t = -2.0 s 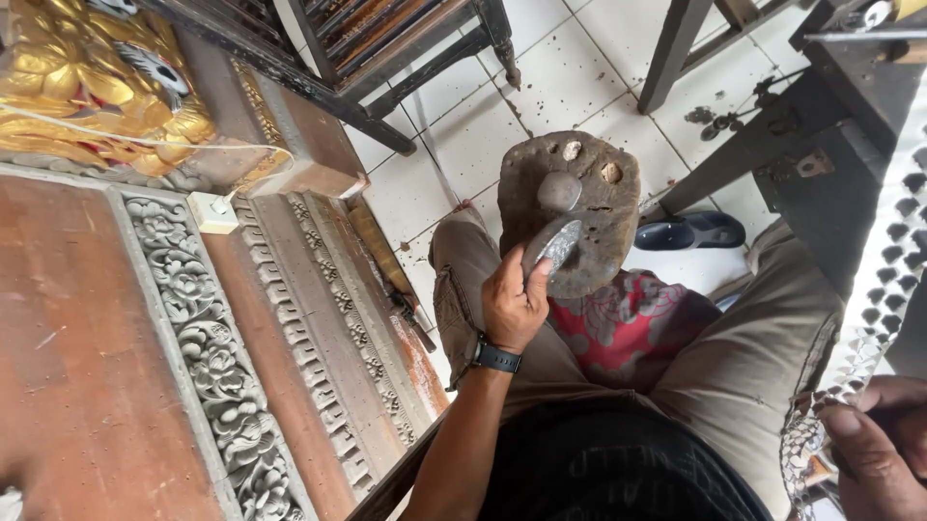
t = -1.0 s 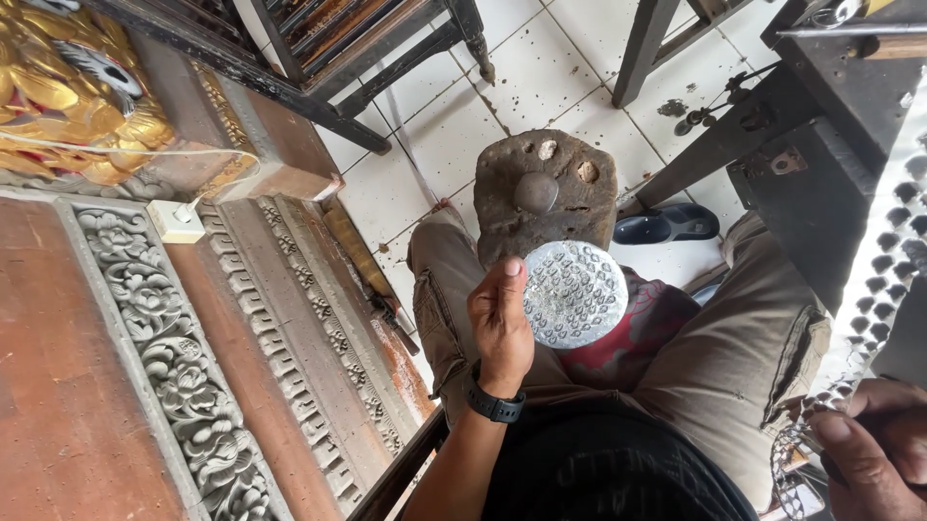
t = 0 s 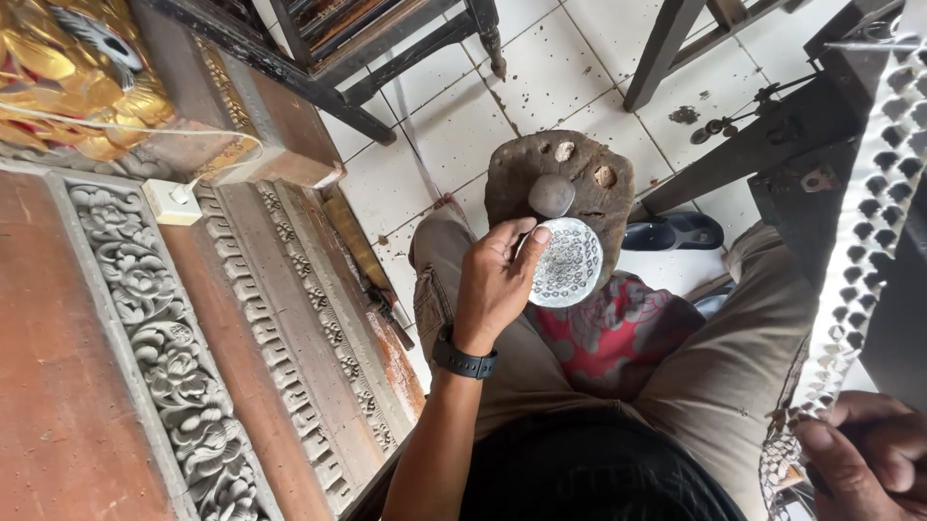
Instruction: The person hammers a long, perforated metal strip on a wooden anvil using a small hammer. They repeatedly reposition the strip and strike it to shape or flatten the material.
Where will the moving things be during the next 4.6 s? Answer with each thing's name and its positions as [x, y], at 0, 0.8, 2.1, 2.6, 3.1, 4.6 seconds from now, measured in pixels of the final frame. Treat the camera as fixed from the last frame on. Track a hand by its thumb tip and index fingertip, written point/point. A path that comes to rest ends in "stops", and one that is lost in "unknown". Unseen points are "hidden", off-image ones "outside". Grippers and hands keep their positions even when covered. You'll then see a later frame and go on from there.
long perforated silver strip: [859, 260] [675, 275] [654, 283] [667, 309] [683, 296] [587, 256]
small ball-peen hammer: hidden [819, 350] [748, 316] [742, 336] [782, 325] [660, 270]
short steel punch: hidden hidden outside hidden hidden [545, 251]
left hand: [543, 236]/[535, 223] [585, 296]/[523, 230] [880, 186]/[903, 144] outside outside [536, 242]/[546, 235]
right hand: [803, 419]/[872, 484] [691, 348]/[740, 389] [674, 323]/[728, 360] [689, 340]/[737, 376] [697, 325]/[734, 363] [595, 285]/[626, 314]

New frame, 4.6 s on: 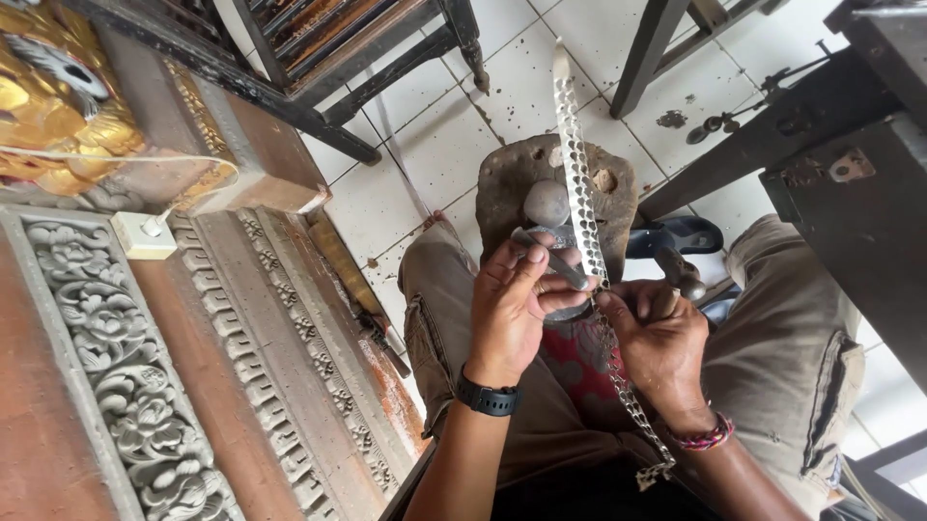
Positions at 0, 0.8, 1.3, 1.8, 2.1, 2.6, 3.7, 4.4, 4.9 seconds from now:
long perforated silver strip: [592, 265] [592, 281] [596, 279] [597, 281] [588, 272] [589, 293] [588, 281] stops
small ball-peen hammer: [675, 275] [673, 282] [675, 288] [682, 277] [660, 274] [667, 274] [661, 275] [662, 277] [706, 270]
short steel punch: [550, 259] [552, 261] [599, 282] [552, 249] [567, 263] [545, 261] [594, 270] [595, 273] [580, 284]
left hand: [538, 252]/[547, 243] [541, 261]/[542, 241] [589, 286]/[591, 270] [539, 260]/[541, 243] [542, 264]/[548, 256] [541, 260]/[540, 242] [591, 282]/[588, 266] [593, 283]/[590, 271] [585, 287]/[583, 276]
right hand: [604, 296]/[642, 327] [597, 303]/[640, 331] [606, 306]/[642, 333] [604, 304]/[649, 331] [594, 301]/[627, 322] [593, 300]/[627, 320] [590, 299]/[626, 320] [591, 298]/[627, 322] [699, 323]/[701, 308]

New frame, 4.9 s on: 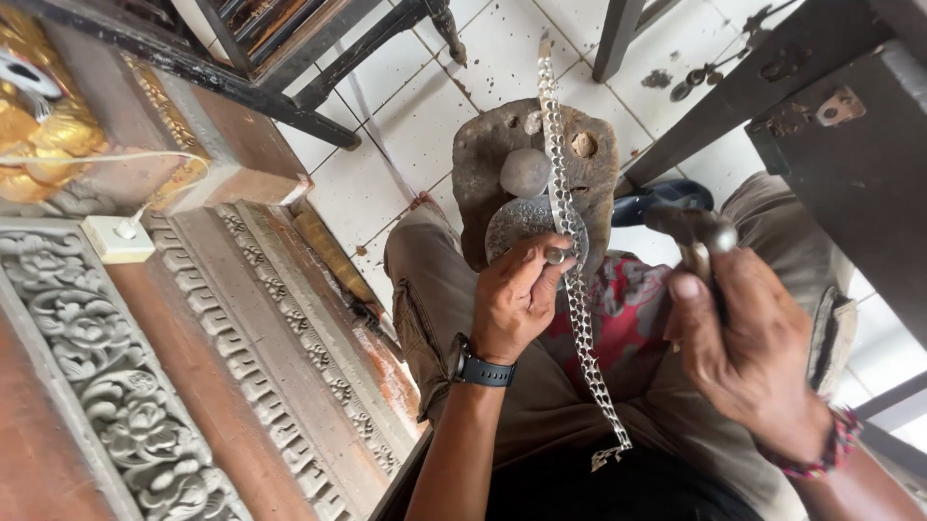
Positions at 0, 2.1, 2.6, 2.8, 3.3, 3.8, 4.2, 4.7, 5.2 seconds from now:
small ball-peen hammer: [692, 232] [848, 380] [705, 290] [594, 257] [681, 218] [627, 217] stops
short steel punch: [559, 256] [564, 252] [568, 269] [570, 261] [561, 264] [529, 228] [544, 236] [554, 248] [570, 265]
left hand: [569, 259]/[566, 247] [562, 268]/[564, 243] [565, 273]/[568, 254] [569, 272]/[568, 252] [562, 267]/[564, 253] [543, 232]/[545, 219] [558, 240]/[556, 229] [566, 255]/[567, 245] [568, 266]/[572, 249]
right hand: [687, 288]/[689, 273] [724, 359]/[743, 333] [701, 345]/[688, 318] [672, 329]/[639, 298] [639, 275]/[651, 283] [574, 277]/[605, 283] [576, 279]/[607, 284] [574, 277]/[607, 283] [604, 273]/[622, 286]

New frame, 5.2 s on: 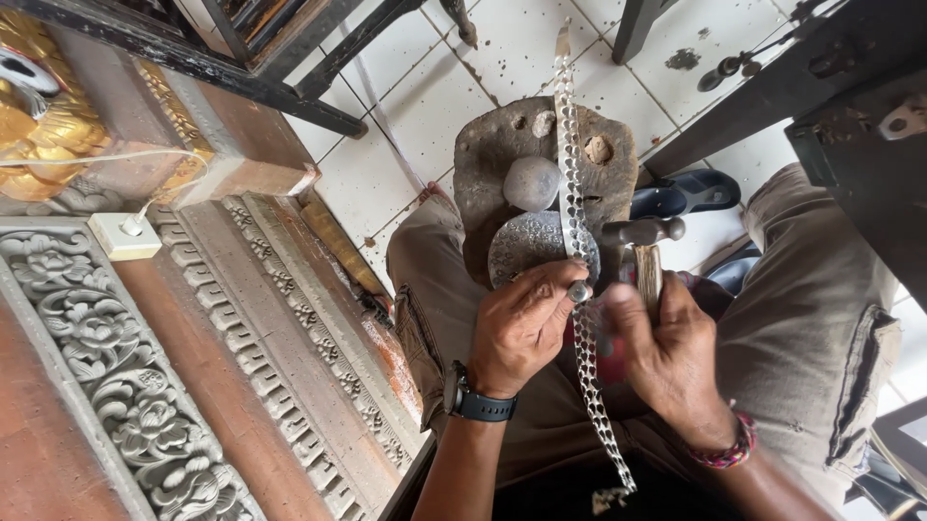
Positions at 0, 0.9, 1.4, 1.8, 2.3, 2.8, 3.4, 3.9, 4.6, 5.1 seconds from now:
long perforated silver strip: [579, 269] [569, 273] [567, 279] [571, 281] [571, 275] [573, 271] [573, 286] [568, 290] [570, 284] [570, 276]
small ball-peen hammer: [645, 236] [799, 350] outside [651, 358] [658, 240] [679, 239] [825, 274] [721, 217] [655, 183] [652, 294]
short steel punch: [579, 291] [582, 295] [579, 301] [585, 302] [573, 295] [570, 291] [568, 291] [562, 301] [565, 294] [562, 293]
left hand: [577, 291]/[582, 275] [574, 299]/[574, 279] [572, 307]/[572, 290] [577, 304]/[572, 282] [571, 297]/[573, 273] [573, 295]/[573, 271] [574, 294]/[574, 288] [569, 299]/[569, 295] [572, 297]/[574, 289] [571, 292]/[573, 284]
right hand: [617, 296]/[637, 309] [723, 387]/[719, 358] [725, 391]/[722, 349] [754, 404]/[772, 417] [611, 303]/[629, 328] [681, 309]/[659, 301] [824, 291]/[770, 293] [645, 224]/[672, 243] [591, 192]/[596, 206] [578, 310]/[605, 307]

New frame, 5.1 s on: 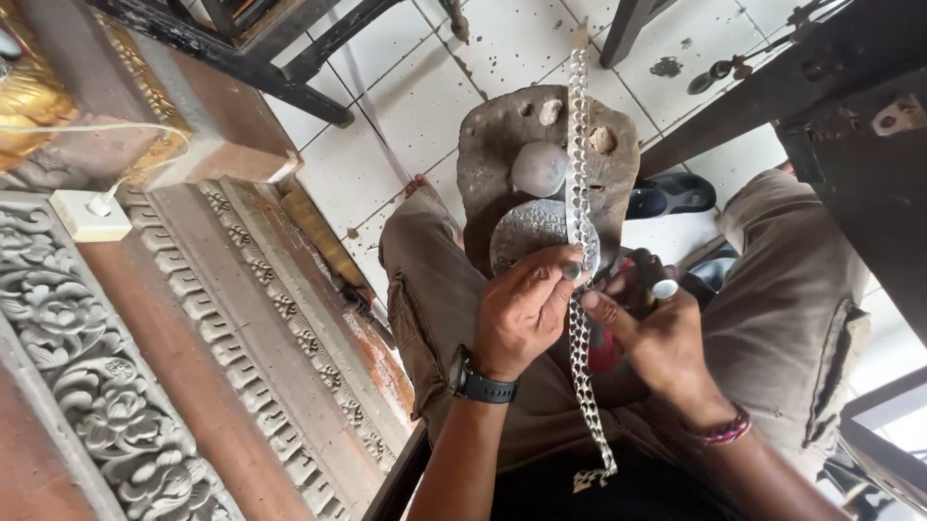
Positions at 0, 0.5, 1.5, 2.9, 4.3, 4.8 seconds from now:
small ball-peen hammer: [652, 276] [654, 278] [650, 276] [714, 249] [718, 298] [603, 259]
short steel punch: [571, 271] [532, 232] [562, 251] [567, 262] [575, 270] [579, 261]
left hand: [579, 269]/[582, 262] [544, 239]/[542, 221] [574, 257]/[571, 251] [578, 265]/[576, 252] [574, 281]/[565, 257] [579, 280]/[577, 254]
right hand: [580, 292]/[605, 289] [583, 288]/[600, 292] [584, 288]/[595, 299] [715, 317]/[754, 250] [705, 370]/[704, 363] [674, 345]/[650, 314]

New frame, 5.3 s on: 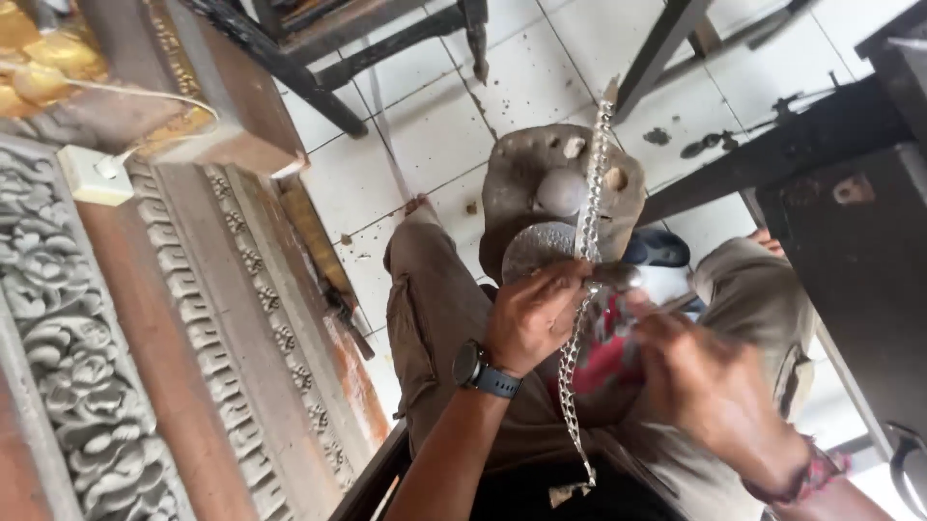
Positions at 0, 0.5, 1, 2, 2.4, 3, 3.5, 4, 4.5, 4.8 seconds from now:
long perforated silver strip: [584, 278] [586, 261] [591, 255] [616, 227] [718, 260] [795, 325] [823, 343] [802, 335] [770, 335] [784, 324]
small ball-peen hammer: [616, 278] [746, 263] [669, 272] [686, 330] [855, 391] outside outside outside outside outside
short steel punch: [589, 287] [581, 264] [562, 243] [579, 261] [611, 310] [692, 445] [729, 484] [730, 453] [714, 442] [705, 431]
left hand: [575, 290]/[585, 260] [582, 279]/[575, 256] [569, 253]/[572, 238] [659, 281]/[603, 275] [703, 324]/[632, 334] [814, 453]/[720, 466] [864, 498]/[763, 507] [855, 479]/[749, 477] [837, 474]/[738, 469] [825, 464]/[730, 454]
right hand: [661, 365]/[641, 302] [714, 325]/[739, 294] [605, 313]/[622, 308] [629, 320]/[674, 321] [774, 385]/[780, 379] outside outside outside/[920, 497] [882, 482]/[885, 459] [850, 479]/[856, 461]

